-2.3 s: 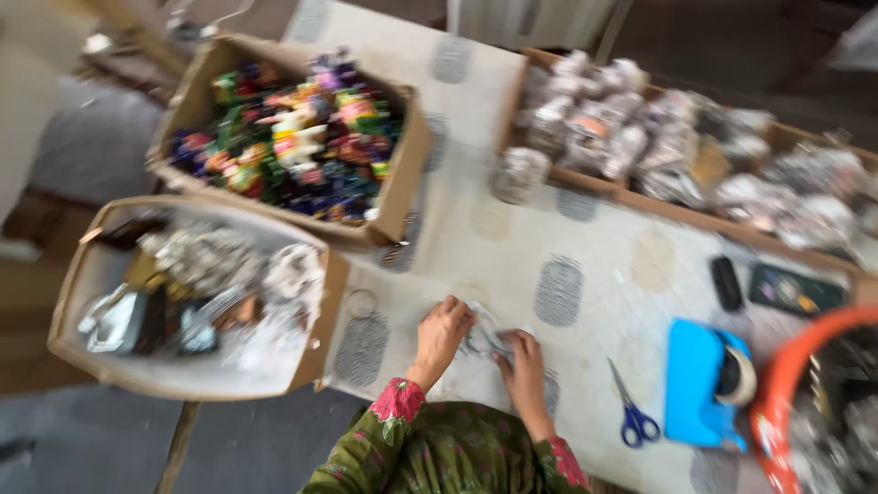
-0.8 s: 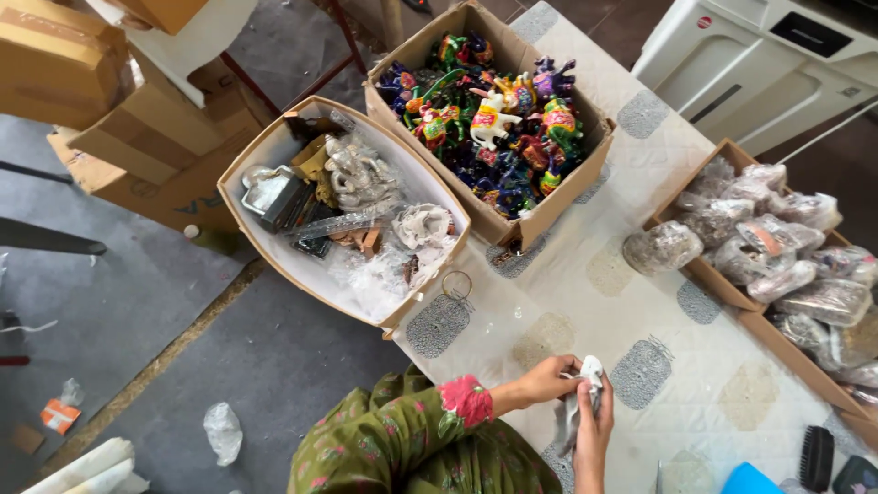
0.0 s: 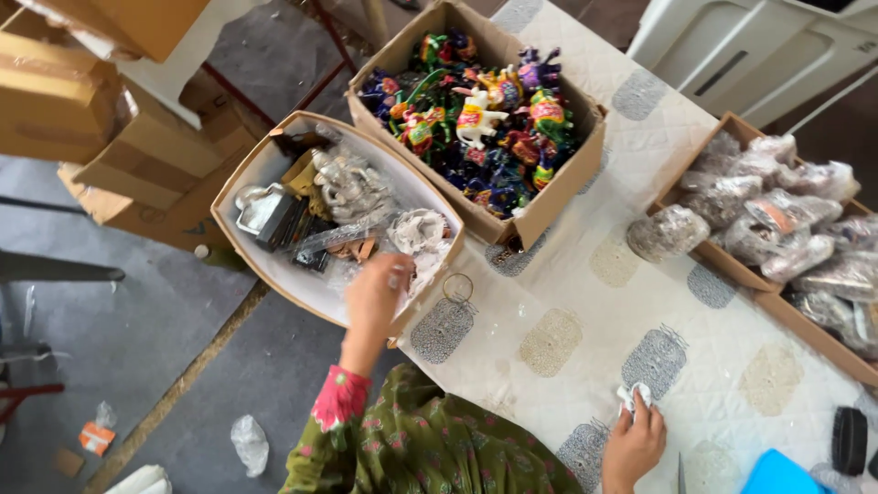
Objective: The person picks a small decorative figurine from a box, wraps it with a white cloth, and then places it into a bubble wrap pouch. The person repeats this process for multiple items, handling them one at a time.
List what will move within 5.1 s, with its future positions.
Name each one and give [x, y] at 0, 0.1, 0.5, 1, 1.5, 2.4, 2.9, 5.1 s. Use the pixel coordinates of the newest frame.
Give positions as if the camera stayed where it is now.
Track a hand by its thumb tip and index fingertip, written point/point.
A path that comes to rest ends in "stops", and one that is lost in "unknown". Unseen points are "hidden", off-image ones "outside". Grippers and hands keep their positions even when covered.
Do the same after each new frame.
white cloth: [632, 398] [633, 399] [632, 400] [635, 401] [639, 398] [632, 400] [626, 401] [599, 444]
crumpled clear plastic wrap: [339, 280] [339, 280] [339, 280] [372, 299] [356, 298] [307, 286] [307, 286] hidden
left hand: [405, 270]/[408, 260] [369, 251]/[371, 245] [378, 250]/[375, 248] [356, 276]/[368, 268] [360, 309]/[343, 282] [387, 293]/[368, 263] [373, 274]/[353, 252] unknown
right hand: [623, 410]/[634, 396] [624, 413]/[636, 394] [620, 409]/[633, 393] [622, 410]/[633, 395] [627, 406]/[639, 396] [622, 409]/[634, 395] [614, 408]/[628, 394] [591, 451]/[611, 444]

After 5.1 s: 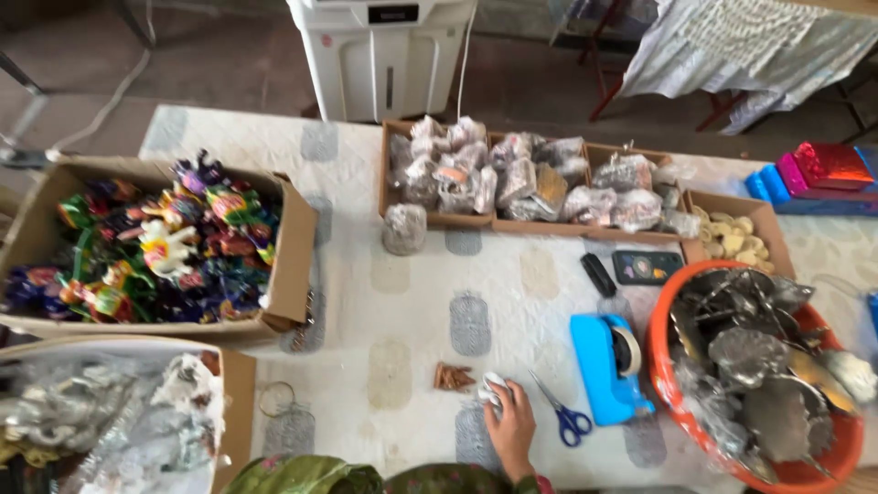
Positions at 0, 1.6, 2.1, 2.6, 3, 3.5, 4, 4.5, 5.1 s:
white cloth: [490, 388] [492, 383] [486, 382] [493, 390] [466, 361] [455, 371] [453, 370] [453, 368] [474, 378]
small copper-brown figurine: [453, 377] [453, 377] [453, 377] [450, 374] [448, 371] [439, 372] [441, 370] [441, 368] [451, 347]
right hand: [490, 399]/[495, 381] [492, 401]/[497, 381] [484, 397]/[492, 378] [486, 394]/[492, 377] [475, 376]/[474, 353] [469, 376]/[464, 361] [468, 384]/[458, 364] [467, 384]/[454, 363] [471, 396]/[473, 371]

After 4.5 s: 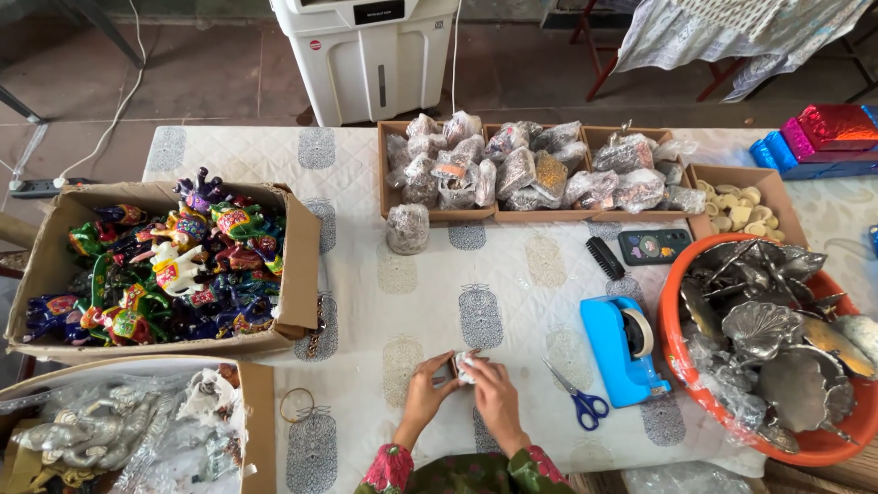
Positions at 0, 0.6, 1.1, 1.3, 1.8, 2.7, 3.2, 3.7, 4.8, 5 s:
white cloth: [466, 366] [488, 375] [471, 362] [472, 361] [470, 364] [469, 365] [468, 366] [471, 363] [485, 389] [484, 368]
small copper-brown figurine: [454, 366] [464, 345] [454, 366] [455, 366] [456, 369] [454, 369] [454, 369] [456, 369] [468, 365] [461, 367]
right hand: [482, 381]/[467, 361] [486, 392]/[487, 368] [487, 377]/[486, 351] [484, 373]/[468, 358] [479, 375]/[472, 354] [482, 375]/[478, 356] [481, 374]/[478, 352] [476, 376]/[470, 355] [480, 400]/[476, 384] [483, 380]/[482, 361]

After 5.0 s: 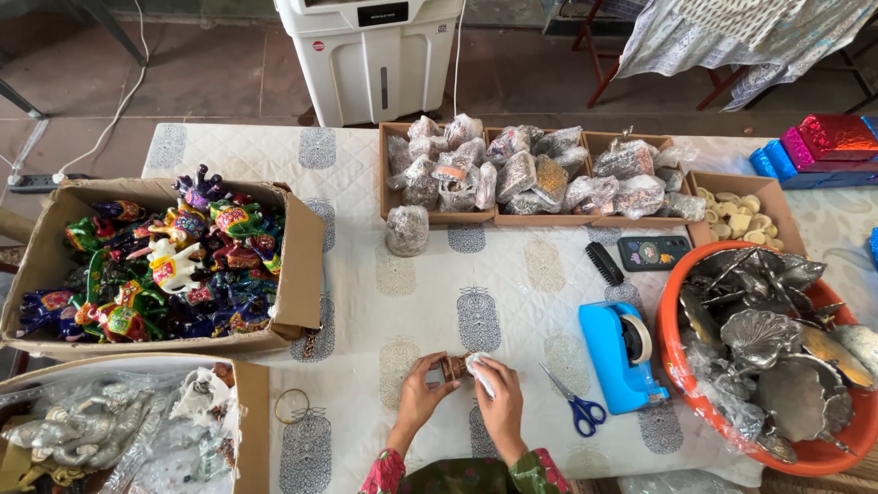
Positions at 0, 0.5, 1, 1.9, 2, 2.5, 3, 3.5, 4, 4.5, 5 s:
left hand: [459, 384]/[444, 353] [458, 386]/[445, 352] [457, 385]/[445, 351] [445, 376]/[456, 358] [447, 381]/[460, 364] [467, 393]/[448, 361] [468, 395]/[456, 361] [460, 384]/[448, 350] [457, 385]/[448, 350] [459, 386]/[449, 351] [523, 389]/[523, 368]
right hand: [478, 381]/[477, 362] [482, 375]/[482, 357] [486, 372]/[482, 353] [490, 375]/[486, 358] [491, 374]/[487, 357] [480, 384]/[468, 362] [487, 381]/[477, 360] [482, 378]/[473, 355] [471, 380]/[457, 359] [480, 393]/[470, 370] [489, 386]/[486, 374]

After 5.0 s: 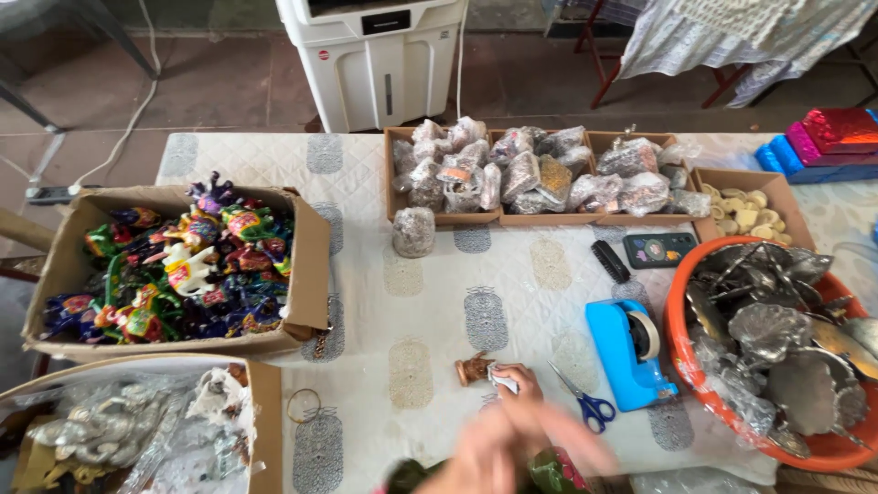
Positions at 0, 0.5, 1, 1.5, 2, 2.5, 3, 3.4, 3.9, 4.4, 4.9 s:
left hand: [531, 384]/[530, 364] [502, 381]/[498, 371] [508, 446]/[506, 423] [443, 381]/[439, 366] [441, 379]/[445, 370] [445, 378]/[447, 371] [474, 387]/[458, 359] [475, 387]/[459, 357] [473, 386]/[457, 358] [459, 382]/[452, 371] [461, 382]/[456, 381]
right hand: [499, 385]/[495, 373] [501, 384]/[497, 374] [502, 383]/[498, 373] [499, 384]/[494, 371] [500, 381]/[494, 368] [503, 384]/[496, 370] [500, 391]/[486, 360] [506, 384]/[497, 356] stops

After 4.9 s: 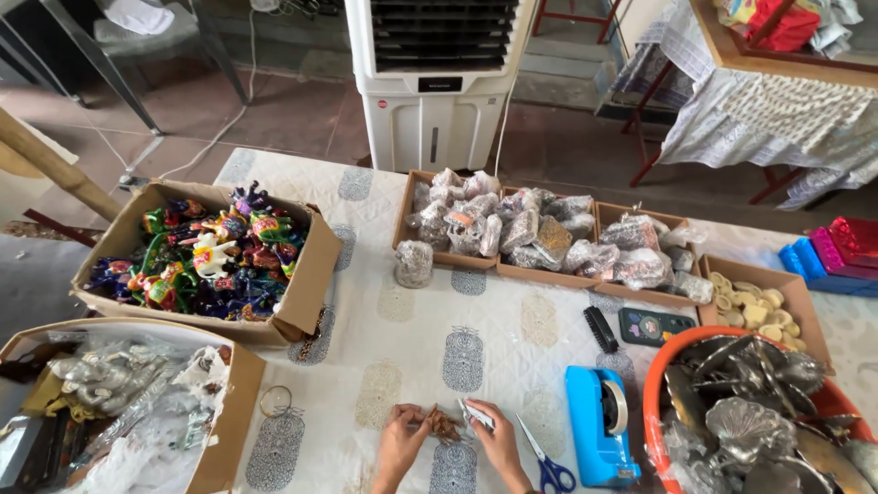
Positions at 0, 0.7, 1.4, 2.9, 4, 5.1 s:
white cloth: [477, 414] [479, 422] [479, 416] [470, 400] [498, 422] [520, 427]
small copper-brown figurine: [442, 424] [436, 431] [441, 428] [455, 397] [467, 399] [470, 398]
left hand: [429, 417]/[425, 416] [423, 442]/[421, 409] [427, 451]/[422, 415] [453, 412]/[447, 384] [455, 412]/[448, 386] [456, 409]/[450, 391]
right hand: [471, 417]/[467, 399] [480, 420]/[475, 408] [477, 416]/[473, 402] [477, 418]/[465, 388] [497, 433]/[493, 414] [515, 438]/[520, 420]

